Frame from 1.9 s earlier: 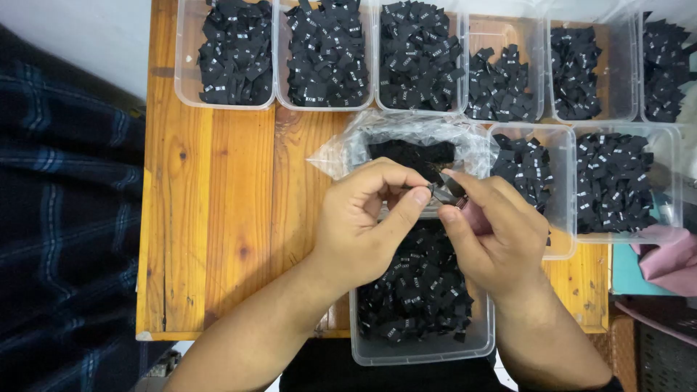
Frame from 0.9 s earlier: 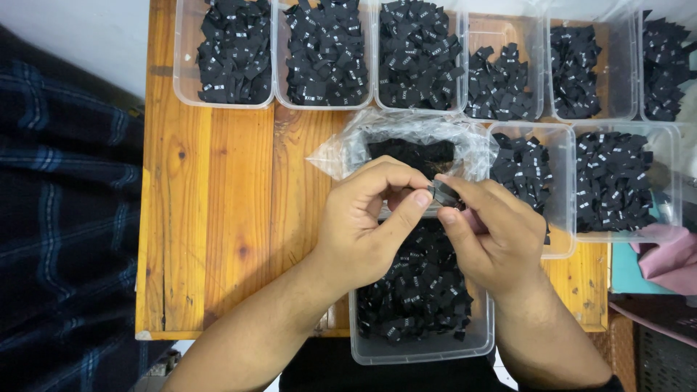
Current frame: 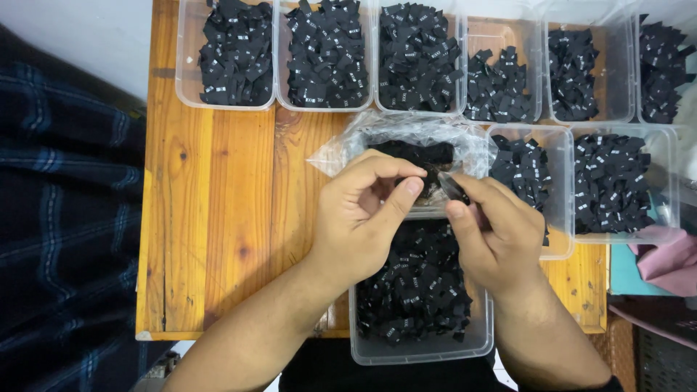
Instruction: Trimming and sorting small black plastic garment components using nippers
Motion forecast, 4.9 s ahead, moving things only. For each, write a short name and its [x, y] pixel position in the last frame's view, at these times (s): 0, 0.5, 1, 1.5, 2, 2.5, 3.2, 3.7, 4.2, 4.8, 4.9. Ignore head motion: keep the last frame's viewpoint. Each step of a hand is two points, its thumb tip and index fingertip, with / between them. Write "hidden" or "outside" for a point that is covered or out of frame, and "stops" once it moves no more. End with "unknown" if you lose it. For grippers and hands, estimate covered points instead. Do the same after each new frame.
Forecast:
left hand: [418, 177]/[423, 173] [409, 177]/[412, 159] [413, 180]/[419, 160] [410, 179]/[415, 160] [413, 180]/[420, 163] [413, 180]/[420, 163] [415, 182]/[419, 173] [418, 183]/[420, 181] stops
right hand: [454, 195]/[445, 183] [443, 203]/[447, 182] [442, 199]/[444, 184] [441, 201]/[443, 185] [440, 198]/[443, 185] [440, 200]/[441, 185] [442, 200]/[442, 186] [441, 204]/[440, 190] stops

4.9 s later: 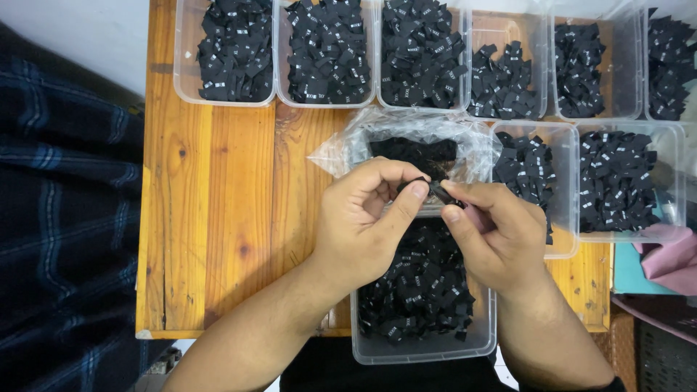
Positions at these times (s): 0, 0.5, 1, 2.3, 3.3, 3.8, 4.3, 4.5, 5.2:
small black garment label: [419, 181] [421, 181] [422, 181] [434, 191] stops
left hand: [422, 183]/[425, 178] [422, 183]/[425, 178] [424, 186]/[427, 179] [436, 195]/[439, 195] [435, 197]/[439, 198] [436, 195]/[439, 200] [440, 200]/[442, 203] [438, 199]/[442, 204] [436, 197]/[436, 205]

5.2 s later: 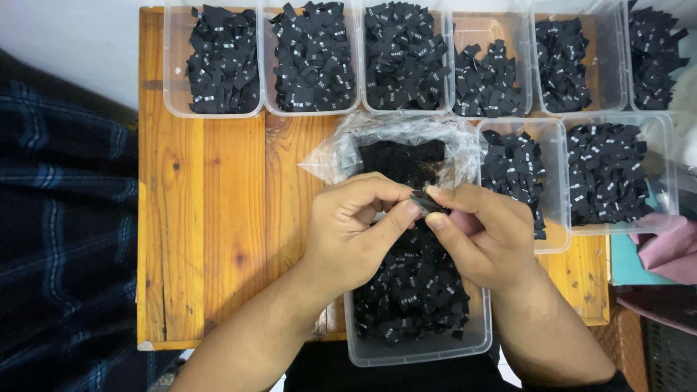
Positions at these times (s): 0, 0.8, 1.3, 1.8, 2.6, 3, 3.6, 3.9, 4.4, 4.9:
pink-handled thread nippers: [445, 210] [451, 200] [448, 203] [469, 203] [477, 209] [450, 203] [439, 205] stops
small black garment label: [415, 196] [410, 187] [391, 169] [416, 188] [433, 200] [393, 182] [398, 186] stops
left hand: [417, 199]/[418, 206] [405, 190]/[412, 184] [386, 175]/[394, 155] [418, 197]/[416, 175] [429, 202]/[432, 197] [390, 184]/[398, 184] [395, 188]/[400, 191] stops
right hand: [430, 213]/[433, 196] [443, 202]/[454, 168] [437, 207]/[434, 166] [441, 199]/[439, 181] [440, 199]/[440, 195] [447, 214]/[427, 192] [429, 206]/[422, 204] stops

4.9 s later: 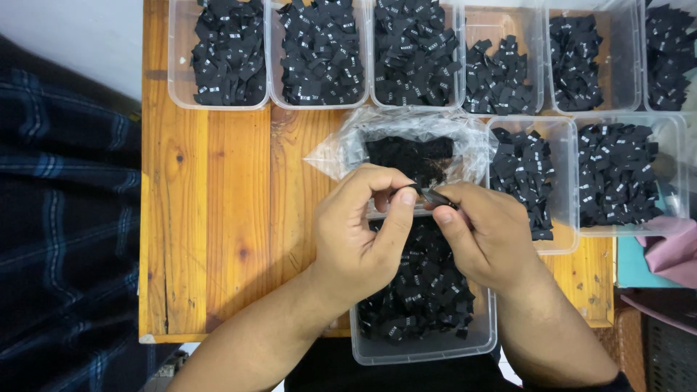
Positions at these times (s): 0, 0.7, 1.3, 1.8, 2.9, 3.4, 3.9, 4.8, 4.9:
pink-handled thread nippers: [449, 203] [448, 202] [488, 207] [482, 203] [501, 177] [489, 182] [497, 188] [505, 198] [505, 200]
small black garment label: [412, 186] [413, 186] [440, 194] [441, 198] [409, 167] hidden hidden hidden hidden
left hand: [407, 187]/[412, 190] [408, 185]/[412, 189] [435, 200]/[446, 190] [441, 207]/[454, 190] [432, 172]/[442, 152] unknown
right hand: [441, 203]/[431, 205] [442, 204]/[434, 204] [451, 204]/[453, 194] [446, 203]/[451, 192] [478, 176]/[487, 156] [467, 186]/[489, 142] [469, 183]/[496, 146] [474, 186]/[497, 154] [474, 187]/[497, 155]

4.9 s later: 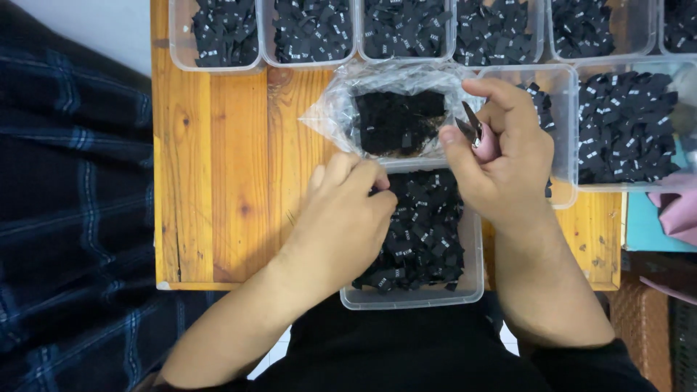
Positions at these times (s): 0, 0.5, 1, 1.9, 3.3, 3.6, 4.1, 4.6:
pink-handled thread nippers: [479, 135] [488, 132] [479, 139] [479, 139] [447, 130] [451, 129] [451, 126] [445, 120]
small black garment label: [378, 192] [389, 118] [410, 128] [390, 105] [392, 126] [396, 125] [399, 126] [373, 109]
left hand: [383, 205]/[376, 215] [393, 131]/[391, 106] [399, 139]/[404, 109] [383, 105]/[389, 84] [391, 126]/[391, 100] [384, 122]/[387, 114] [392, 124]/[390, 119] [368, 113]/[374, 99]
right hand: [449, 126]/[468, 88] [458, 121]/[458, 109] [447, 129]/[447, 116] [447, 129]/[447, 116] [410, 136]/[410, 129] [411, 132]/[409, 126] [412, 126]/[413, 125] [416, 130]/[414, 103]

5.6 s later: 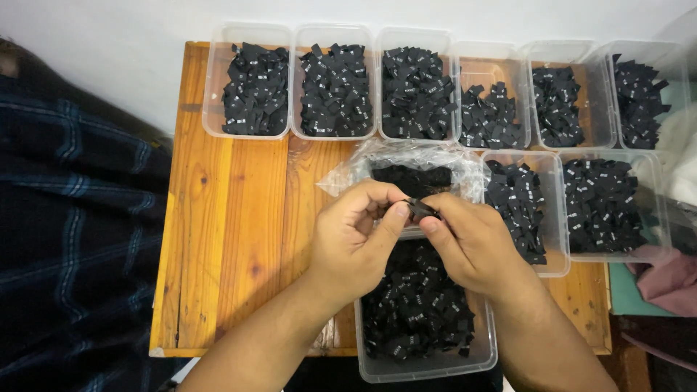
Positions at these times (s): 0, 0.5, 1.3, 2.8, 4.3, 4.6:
pink-handled thread nippers: [428, 212] [428, 212] [481, 204] [436, 210] [467, 176] [484, 176]
small black garment label: [405, 201] [406, 202] [409, 194] hidden [413, 195] [417, 181]
left hand: [403, 201]/[408, 199] [405, 202]/[410, 200] [402, 205]/[409, 185] [322, 136]/[330, 120] [409, 202]/[408, 183] [401, 189]/[405, 178]
right hand: [426, 217]/[417, 217] [424, 217]/[416, 216] [453, 204]/[453, 195] [448, 212]/[440, 210] [415, 192]/[421, 179] [432, 188]/[437, 173]

